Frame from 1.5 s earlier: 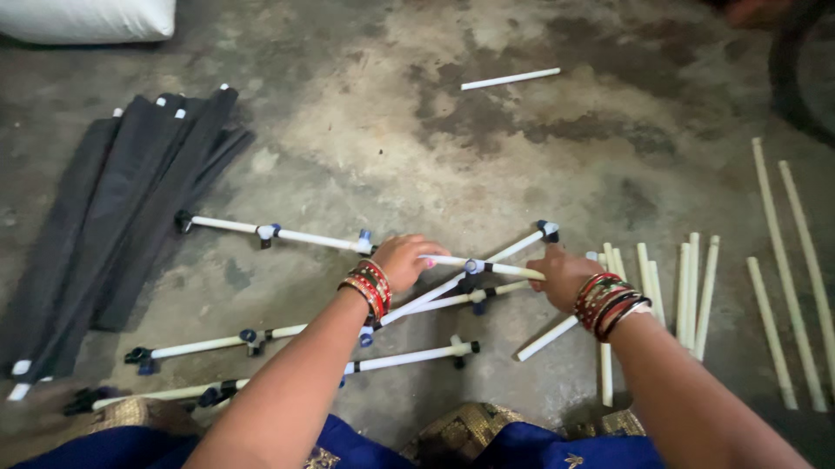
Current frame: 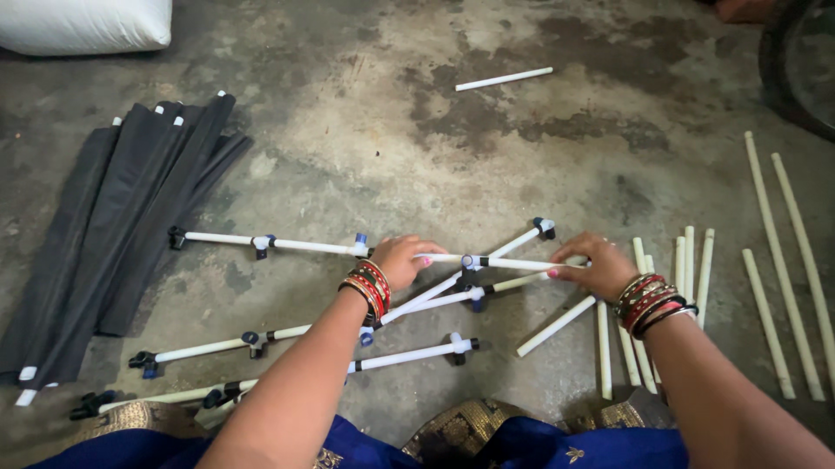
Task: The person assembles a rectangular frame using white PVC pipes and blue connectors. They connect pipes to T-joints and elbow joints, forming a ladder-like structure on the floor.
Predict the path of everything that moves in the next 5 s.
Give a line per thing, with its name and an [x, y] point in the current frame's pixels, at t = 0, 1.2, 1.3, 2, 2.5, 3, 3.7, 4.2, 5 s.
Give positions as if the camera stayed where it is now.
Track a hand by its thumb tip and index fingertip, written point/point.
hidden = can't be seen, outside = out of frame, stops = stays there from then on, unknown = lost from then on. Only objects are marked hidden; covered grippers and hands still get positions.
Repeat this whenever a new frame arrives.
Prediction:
white and black corner connector: hidden [616, 257] [613, 255] [611, 262] [607, 263] [606, 254] [602, 258] [605, 250] [599, 255]
left hand: [430, 261]/[441, 255] [483, 258]/[480, 253] stops
right hand: [549, 274]/[551, 261] [635, 244]/[622, 242] [636, 243]/[615, 246] [638, 255]/[603, 260] [636, 242]/[600, 256] [637, 256]/[610, 245] [620, 241]/[614, 250] [621, 251]/[607, 244] [620, 243]/[601, 253]

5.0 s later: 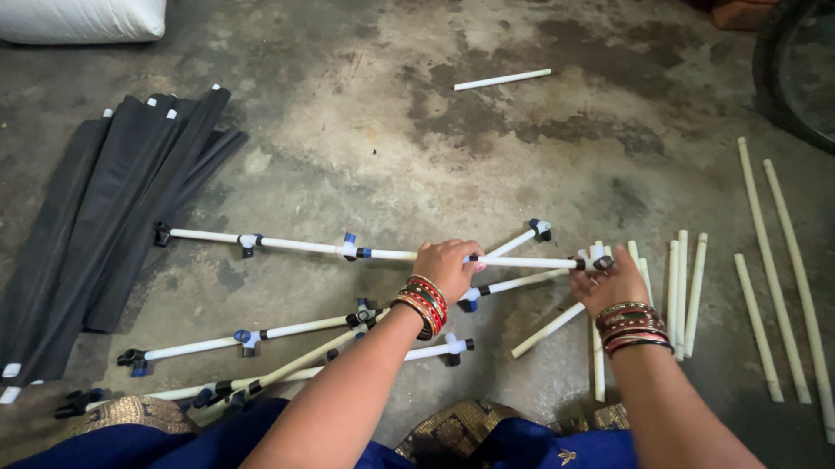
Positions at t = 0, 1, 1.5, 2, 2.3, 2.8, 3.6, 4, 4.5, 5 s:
white and black corner connector: [596, 261] [630, 252] [593, 254] [608, 254] [603, 255] [605, 256] [596, 249] [579, 255] stops
right hand: [618, 249]/[599, 258] [641, 261]/[636, 239] [602, 265]/[597, 241] [617, 263]/[614, 247] [600, 263]/[599, 247] [603, 264]/[601, 262] [594, 247]/[590, 253] [578, 250]/[576, 266] [585, 252]/[573, 246] [582, 244]/[573, 245]

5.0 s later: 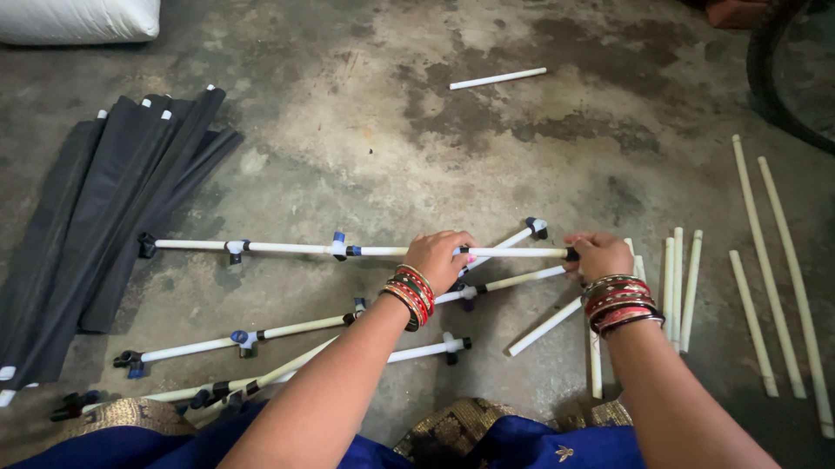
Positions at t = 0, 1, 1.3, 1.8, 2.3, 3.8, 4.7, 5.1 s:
long white pipe assembly with connectors: [365, 251] [378, 240] [366, 228] [350, 200] [338, 192] [345, 180] stops
white and black corner connector: [574, 254] [606, 230] [577, 206] [544, 166] [515, 153] [513, 141] stops
long white pipe assembly with connectors: [335, 341] [335, 341] [335, 341] [335, 341] [335, 341] [372, 304] [379, 300] [379, 304]
short white pipe: [595, 341] [595, 341] [595, 341] [595, 341] [595, 341] [595, 341] [595, 341] [588, 279]
left hand: [472, 258]/[471, 251] [413, 244]/[418, 237] [406, 229]/[397, 227] [387, 197]/[387, 197] [365, 185]/[369, 182] [483, 262]/[480, 268] [485, 267]/[481, 254] [482, 262]/[479, 251]
right hand: [579, 242]/[570, 243] [634, 214]/[586, 221] [616, 227]/[585, 238] [558, 252]/[549, 243] [546, 247]/[558, 229] [554, 232]/[556, 213] [603, 277]/[605, 271] [598, 288]/[598, 270]

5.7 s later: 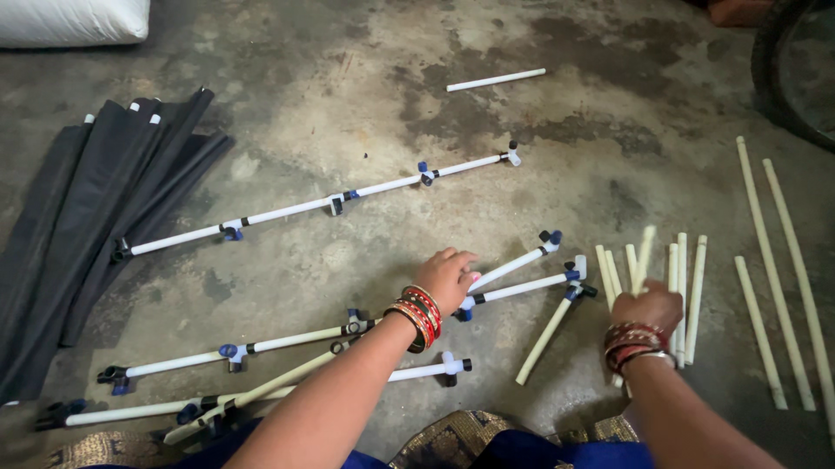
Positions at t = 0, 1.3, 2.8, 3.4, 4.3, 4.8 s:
long white pipe assembly with connectors: [335, 199] [335, 199] [335, 199] [335, 199] [340, 194] [313, 200]
long white pipe assembly with connectors: [360, 340] [359, 338] [381, 336] [382, 342] [364, 361] [348, 368]
short white pipe: [635, 300] [450, 175] [501, 159] [508, 159] [532, 188] [538, 196]
left hand: [476, 275]/[476, 261] [459, 242]/[452, 234] [538, 214]/[524, 208] [549, 223]/[542, 221] [429, 183]/[428, 166] [388, 187]/[391, 177]
right hand: [627, 300]/[643, 286] [537, 242]/[550, 231] [547, 240]/[547, 230] [545, 235]/[548, 231] [565, 249]/[562, 255] [572, 253]/[570, 261]

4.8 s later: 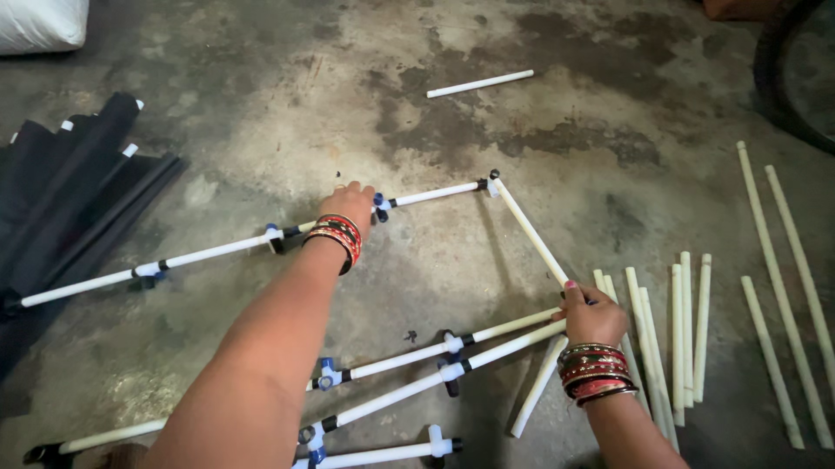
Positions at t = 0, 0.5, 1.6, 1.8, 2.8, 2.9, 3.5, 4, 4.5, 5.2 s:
white and black corner connector: [491, 182] [496, 177] [492, 175] [492, 172] [492, 158] [498, 151] [497, 149] [494, 156] [512, 163] [515, 176]
long white pipe assembly with connectors: [322, 426] [324, 424] [357, 406] [350, 409] [337, 423] [335, 424] [329, 439] [327, 441] [310, 456] [310, 456]
short white pipe: [532, 234] [534, 239] [535, 230] [534, 228] [538, 222] [539, 216] [539, 220] [535, 230] [544, 244] [549, 261]
left hand: [364, 212]/[367, 200] [384, 213]/[387, 188] [423, 202]/[427, 201] [424, 204]/[430, 193] [419, 192]/[431, 184] [417, 186]/[440, 173] [444, 169]/[432, 164] [437, 183]/[431, 176] [449, 187]/[448, 181] [359, 224]/[362, 216]
right hand: [569, 284]/[567, 292] [572, 290]/[570, 295] [574, 279]/[573, 287] [574, 277]/[572, 285] [579, 278]/[579, 282] [579, 276]/[578, 277] [579, 285]/[577, 286] [568, 294]/[569, 289] [529, 196]/[545, 188] [516, 188]/[514, 199]

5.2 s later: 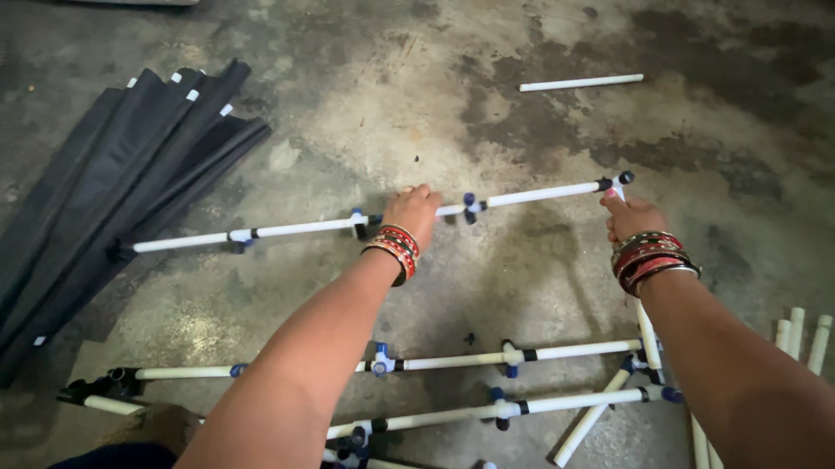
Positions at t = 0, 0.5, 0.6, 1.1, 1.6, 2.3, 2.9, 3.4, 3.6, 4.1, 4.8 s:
long white pipe assembly with connectors: [363, 221] [369, 227] [367, 227] [367, 230] [368, 230] [365, 232] [367, 242] [367, 235] [366, 235] [362, 231] [374, 235]
white and black corner connector: [616, 182] [629, 194] [630, 197] [638, 202] [637, 202] [635, 201] [627, 195] [607, 208] [610, 222] [602, 223] [602, 223]
short white pipe: [635, 280] [652, 304] [654, 307] [662, 318] [663, 320] [664, 325] [659, 317] [640, 316] stops
left hand: [434, 213]/[438, 205] [444, 223]/[449, 215] [445, 222]/[449, 213] [445, 225]/[449, 217] [443, 226]/[447, 217] [443, 226]/[447, 217] [444, 232]/[449, 226] [426, 236]/[431, 219] [397, 255]/[401, 230] [323, 297]/[318, 268] [309, 252]/[320, 218]
right hand: [608, 195]/[603, 207] [619, 205]/[615, 220] [619, 207]/[617, 220] [625, 212]/[625, 228] [625, 214]/[623, 230] [621, 212]/[623, 224] [615, 208]/[614, 222] [611, 223]/[615, 218] [623, 240]/[625, 232] [676, 338]/[709, 341] [544, 375]/[539, 376]

